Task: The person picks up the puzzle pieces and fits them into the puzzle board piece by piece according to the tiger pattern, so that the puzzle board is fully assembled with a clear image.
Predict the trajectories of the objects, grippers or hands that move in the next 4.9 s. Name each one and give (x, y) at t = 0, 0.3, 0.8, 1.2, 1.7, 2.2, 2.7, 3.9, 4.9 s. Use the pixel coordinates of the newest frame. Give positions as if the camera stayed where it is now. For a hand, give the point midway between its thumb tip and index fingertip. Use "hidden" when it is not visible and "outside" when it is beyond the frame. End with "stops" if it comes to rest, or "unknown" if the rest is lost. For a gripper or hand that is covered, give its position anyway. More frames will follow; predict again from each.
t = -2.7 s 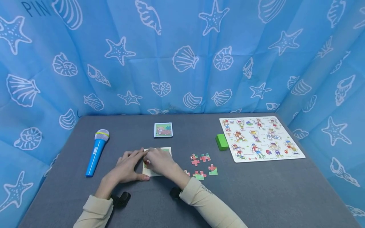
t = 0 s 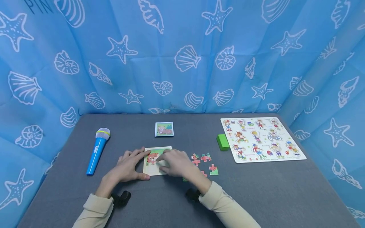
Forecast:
right hand: (161, 165) (178, 161) (204, 157) (201, 160) (197, 161) stops

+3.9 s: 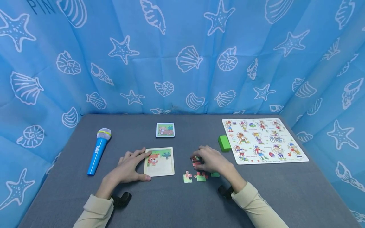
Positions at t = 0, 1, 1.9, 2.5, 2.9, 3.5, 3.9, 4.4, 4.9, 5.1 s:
orange tiger body puzzle piece: (197, 160) (196, 160) (196, 159) (195, 159) (195, 156) (188, 154) (184, 153) (173, 156) (161, 160) (159, 160)
right hand: (196, 164) (196, 163) (195, 163) (194, 162) (194, 159) (188, 157) (184, 156) (173, 160) (161, 163) (159, 163)

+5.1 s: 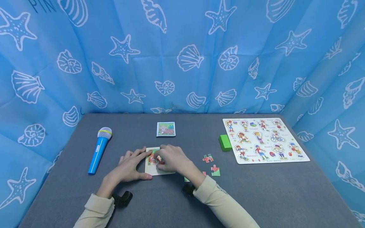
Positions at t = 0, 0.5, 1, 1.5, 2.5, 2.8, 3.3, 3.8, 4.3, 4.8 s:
right hand: (160, 163) (159, 162) (159, 161) (160, 161) (160, 165) (160, 166) (160, 165) (161, 165) (171, 158) (192, 156)

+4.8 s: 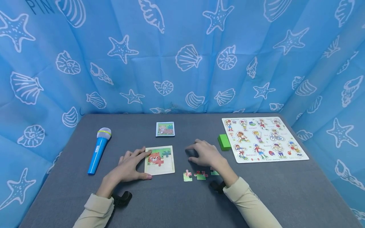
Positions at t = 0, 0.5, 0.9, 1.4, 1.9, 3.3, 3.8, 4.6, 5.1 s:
orange and teal puzzle piece: (207, 157) (207, 157) (209, 158) (208, 158) (207, 158) (205, 157) (204, 157) (201, 157) (189, 155)
right hand: (191, 155) (204, 158) (210, 160) (210, 160) (209, 160) (205, 159) (204, 159) (201, 159) (189, 157)

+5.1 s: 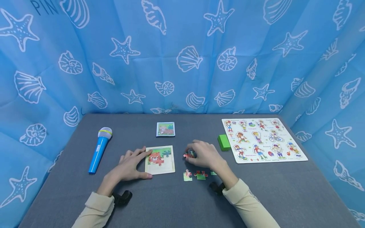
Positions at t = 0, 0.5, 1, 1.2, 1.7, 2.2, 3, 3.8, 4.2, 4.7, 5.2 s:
orange and teal puzzle piece: (189, 155) (171, 157) (166, 157) stops
right hand: (189, 157) (170, 160) (166, 159) (166, 159) (167, 159) (168, 161) (169, 163) (179, 166) (184, 169) (187, 176) (188, 173)

